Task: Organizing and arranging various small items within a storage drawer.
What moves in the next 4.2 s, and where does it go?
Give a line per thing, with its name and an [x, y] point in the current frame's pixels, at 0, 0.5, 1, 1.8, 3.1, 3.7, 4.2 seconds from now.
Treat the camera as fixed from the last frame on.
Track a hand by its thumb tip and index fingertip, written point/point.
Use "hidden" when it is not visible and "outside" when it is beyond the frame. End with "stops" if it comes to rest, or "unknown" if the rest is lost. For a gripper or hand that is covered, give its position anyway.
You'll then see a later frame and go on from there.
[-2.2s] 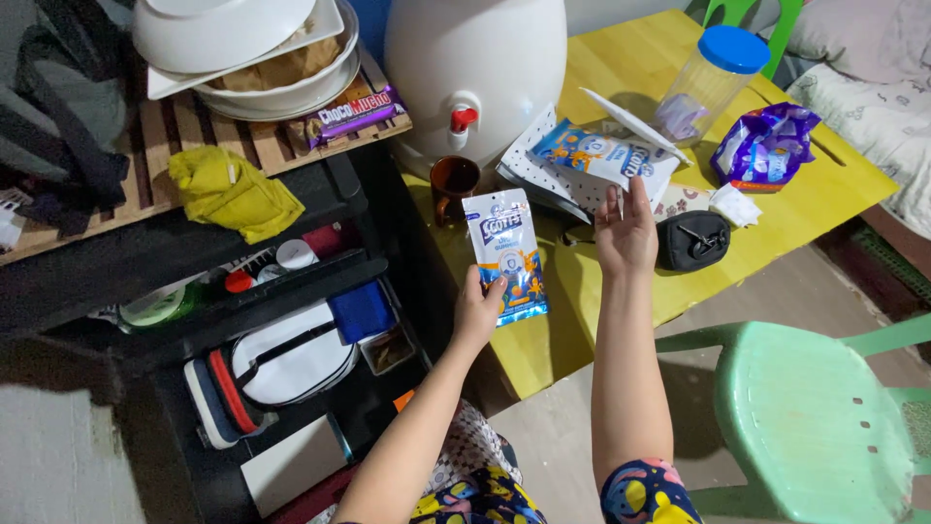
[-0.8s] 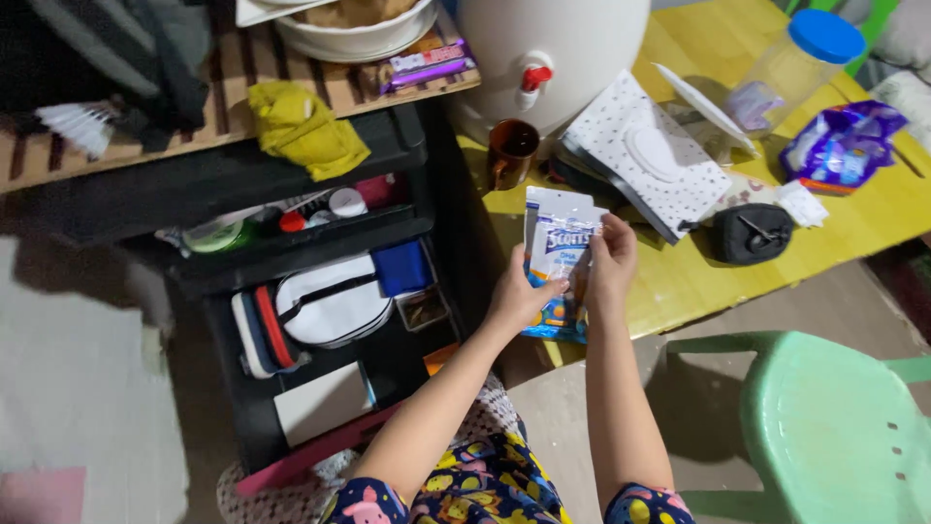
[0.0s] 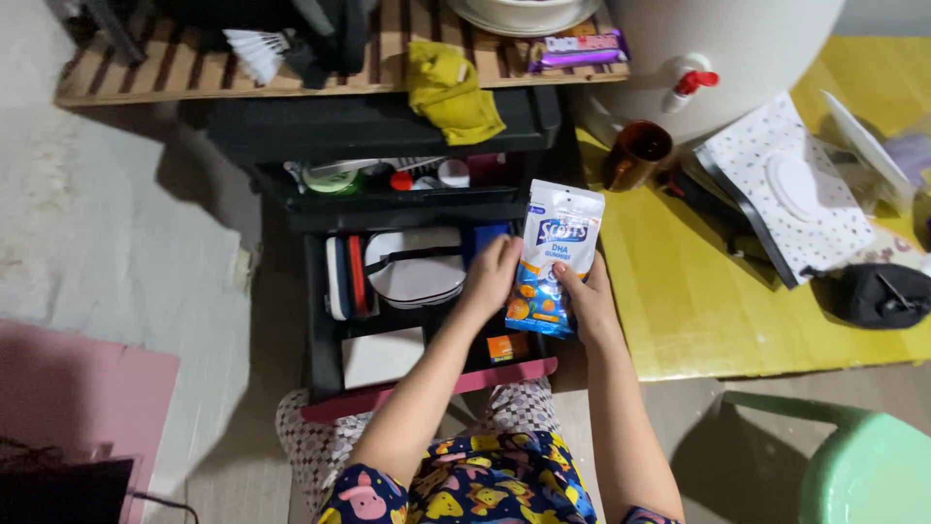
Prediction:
Scott's gummies packet: [554, 250] [476, 258] [500, 264] [444, 275] [246, 241] [258, 241] [257, 250]
Scott's gummies packet: [553, 265] [475, 266] [499, 270] [445, 280] [257, 238] [265, 237] [264, 245]
black plastic drawer with toiletries: [403, 189] [403, 189] [401, 194] [391, 230] [385, 237] stops
white vented hairbrush: [381, 164] [381, 164] [381, 164] [381, 164] [381, 164] [415, 237] [414, 239]
left hand: [518, 241]/[522, 247] [420, 227]/[400, 190] [417, 216]/[400, 199] [400, 295]/[397, 272] [237, 262]/[229, 274] [237, 243]/[231, 253] [238, 238]/[219, 205]
right hand: [556, 265]/[569, 247] [479, 264]/[487, 250] [504, 270]/[515, 253] [449, 284]/[458, 259] [313, 269]/[306, 222] [325, 286]/[313, 252] [326, 277]/[309, 248]

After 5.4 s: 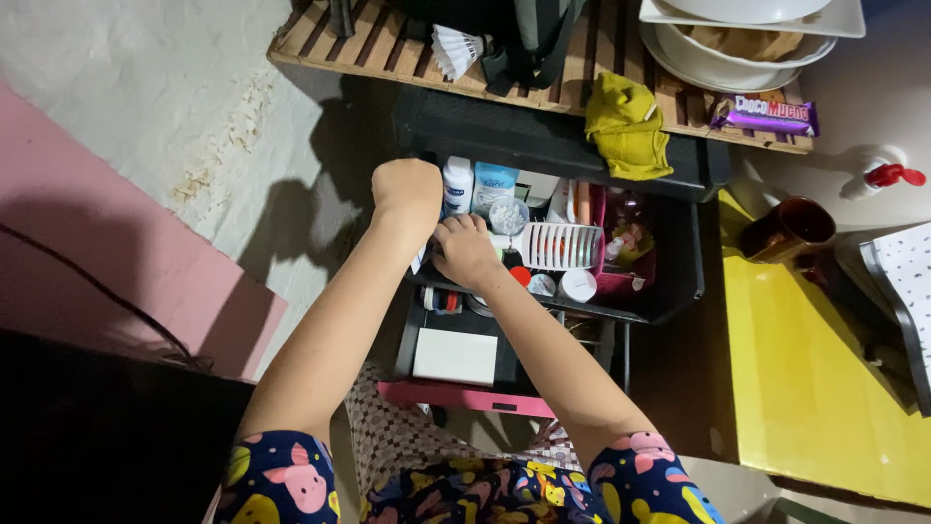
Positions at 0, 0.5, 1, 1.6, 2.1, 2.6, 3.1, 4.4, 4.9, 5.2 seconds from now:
Scott's gummies packet: [416, 253] [413, 252] [424, 208] [432, 173] [439, 172] [440, 178] [446, 194] stops
Scott's gummies packet: [420, 253] [420, 245] [431, 162] [438, 173] [444, 172] [450, 179] [458, 195] stops
white vented hairbrush: [527, 243] [529, 244] [527, 244] [528, 240] [520, 244] [520, 244] [517, 243] [521, 246] [521, 206] [521, 206]
left hand: [422, 189]/[422, 191] [409, 193]/[410, 195] [438, 196]/[434, 195] [438, 215]/[434, 184] [442, 206]/[442, 178] [439, 214]/[440, 194] [510, 227]/[497, 207] [528, 210]/[518, 214] [504, 287]/[501, 278] [483, 293]/[472, 296]
right hand: [440, 261]/[434, 231] [435, 237]/[444, 228] [436, 239]/[440, 219] [484, 267]/[478, 239] [533, 301]/[551, 262] [533, 299]/[552, 262] [531, 298]/[550, 261] [533, 295]/[554, 258] [558, 314]/[562, 299] [577, 318]/[581, 316]

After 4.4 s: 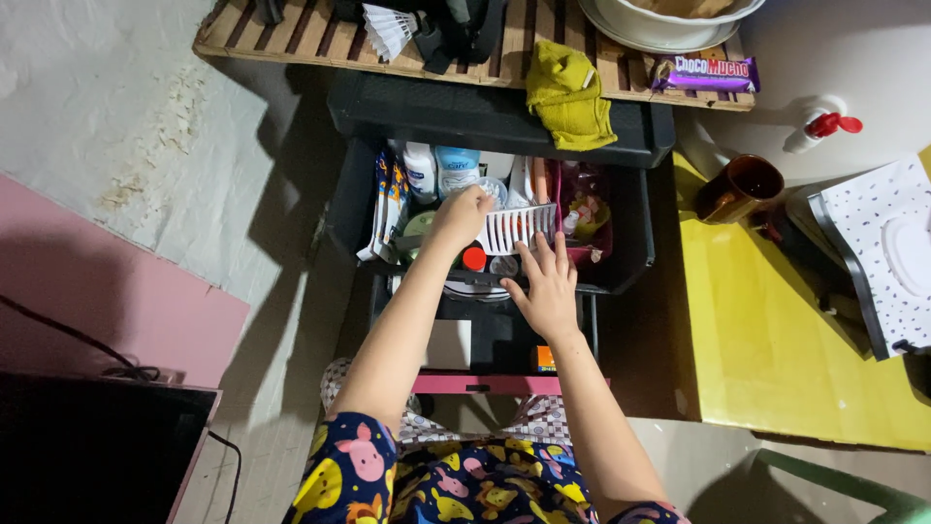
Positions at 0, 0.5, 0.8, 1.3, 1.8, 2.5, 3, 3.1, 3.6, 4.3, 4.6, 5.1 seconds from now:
black plastic drawer with toiletries: [489, 218] [489, 218] [489, 222] [486, 205] [490, 194] [489, 201] [490, 208] [491, 202] [487, 188] stops
white vented hairbrush: [487, 233] [473, 163] stops
left hand: [492, 195]/[484, 199] [472, 278]/[467, 269] [453, 285]/[441, 288] [451, 257]/[445, 242] [467, 261]/[457, 232] [420, 225]/[424, 234] [418, 237]/[422, 244] [419, 231]/[425, 238] [423, 189]/[430, 194] [457, 216]/[442, 191] [442, 218]/[444, 190] [514, 239]/[516, 233]
right hand: [503, 282]/[521, 243] [530, 299]/[532, 284] [550, 302]/[555, 298] [541, 268]/[557, 255] [517, 269]/[553, 235] [568, 237]/[564, 246] [572, 252]/[569, 266] [573, 247]/[569, 261] [569, 205]/[563, 212] [536, 234]/[558, 201] [540, 234]/[556, 204] [551, 276]/[564, 253]

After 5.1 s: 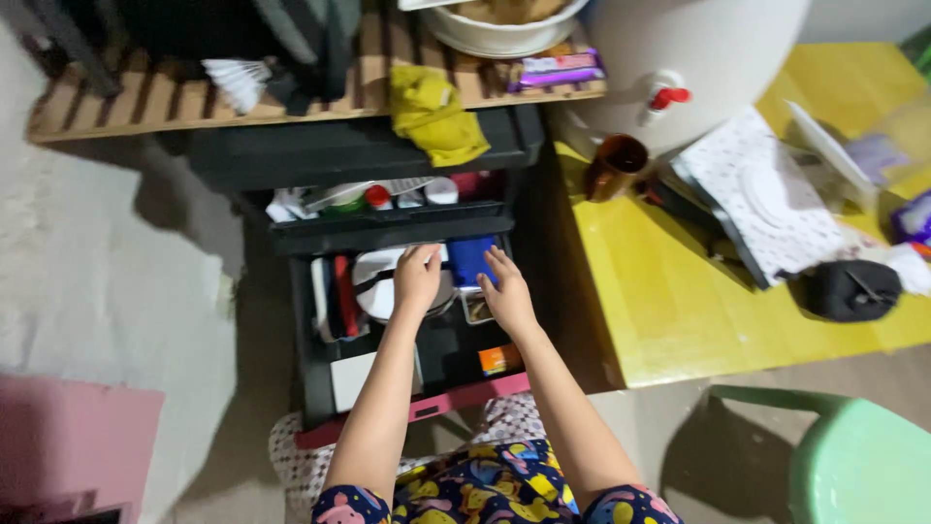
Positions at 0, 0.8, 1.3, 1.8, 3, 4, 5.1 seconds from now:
white speckled wipes pouch: [759, 196] [758, 206] [719, 227] [684, 298] stops
gray glasses case: hidden hidden [743, 197] [743, 197] [740, 225] [691, 285] [668, 304]
navy zip case with red trim: hidden hidden hidden [779, 239] [779, 239] [779, 239] [652, 242]
left hand: [437, 253]/[437, 246] [626, 266]/[628, 261] [634, 217]/[618, 195] [616, 239]/[616, 227] [696, 209]/[666, 200] [658, 267]/[657, 260] [584, 261]/[578, 256]
right hand: [480, 279]/[487, 254] [671, 259]/[717, 238] [691, 290]/[719, 261] [723, 277]/[731, 261] [756, 249]/[774, 247] [718, 272]/[718, 259] [725, 290]/[676, 261]

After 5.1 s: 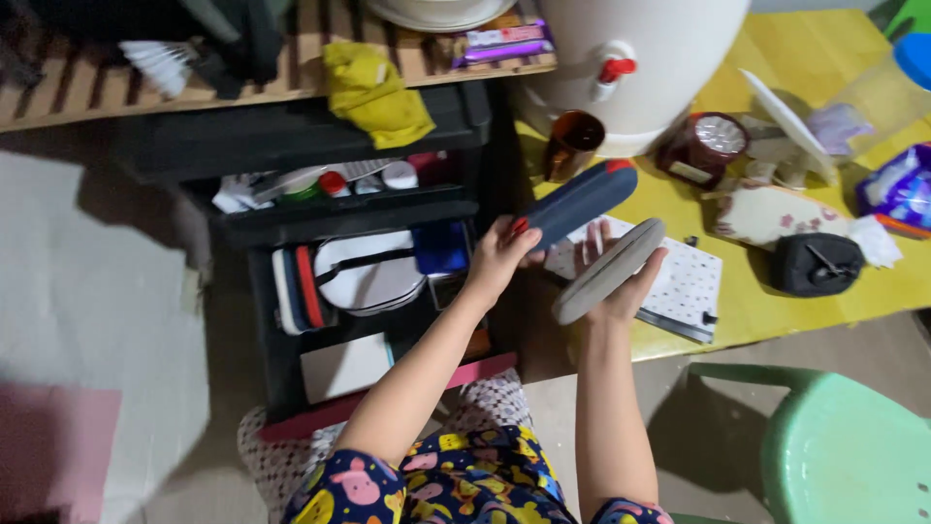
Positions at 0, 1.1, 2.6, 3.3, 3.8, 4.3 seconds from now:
gray glasses case: [610, 271] [434, 320] [344, 324] [273, 383] stops
navy zip case with red trim: [572, 207] [379, 321] [422, 310] [393, 320] [404, 317] [403, 310]
left hand: [533, 232]/[529, 228] [396, 356]/[397, 341] [376, 363]/[353, 309] [380, 343]/[374, 318] [413, 346]/[414, 324] [405, 344]/[405, 347]
right hand: [674, 254]/[626, 228] [505, 276]/[467, 266] [470, 288]/[468, 276] [451, 296]/[435, 284] [484, 280]/[445, 273] [478, 279]/[452, 275]

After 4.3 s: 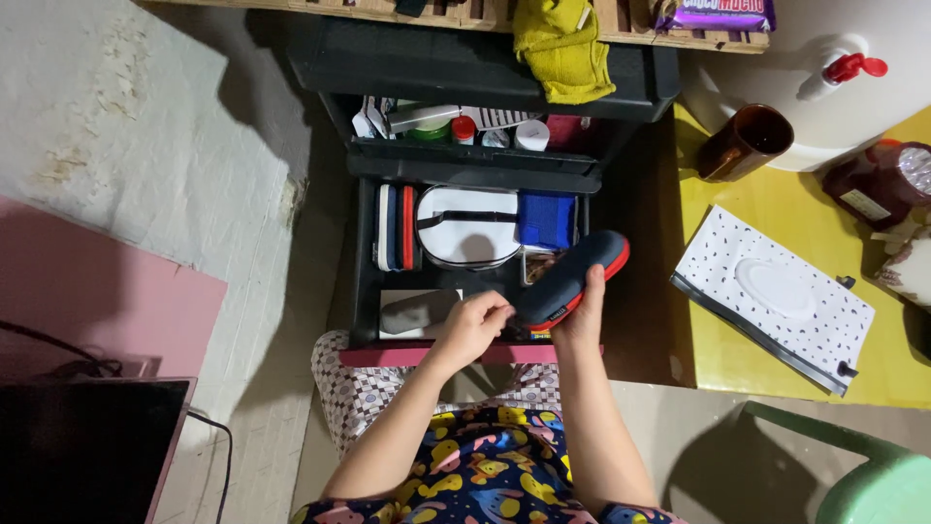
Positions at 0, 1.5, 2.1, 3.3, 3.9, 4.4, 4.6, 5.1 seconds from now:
navy zip case with red trim: [570, 281] [544, 283] [508, 300] [505, 286] [504, 289] [528, 304] [519, 316] [522, 329]
left hand: [511, 310]/[507, 313] [523, 304]/[521, 300] [483, 244]/[478, 238] [498, 282]/[478, 240] [487, 279]/[477, 245] [486, 272]/[483, 268] [480, 264]/[495, 258] [482, 283]/[487, 279]
right hand: [603, 268]/[570, 255] [538, 268]/[581, 238] [494, 320]/[521, 247] [522, 307]/[519, 258] [528, 293]/[518, 263] [543, 284]/[512, 287] [535, 292]/[502, 293] [525, 310]/[507, 282]

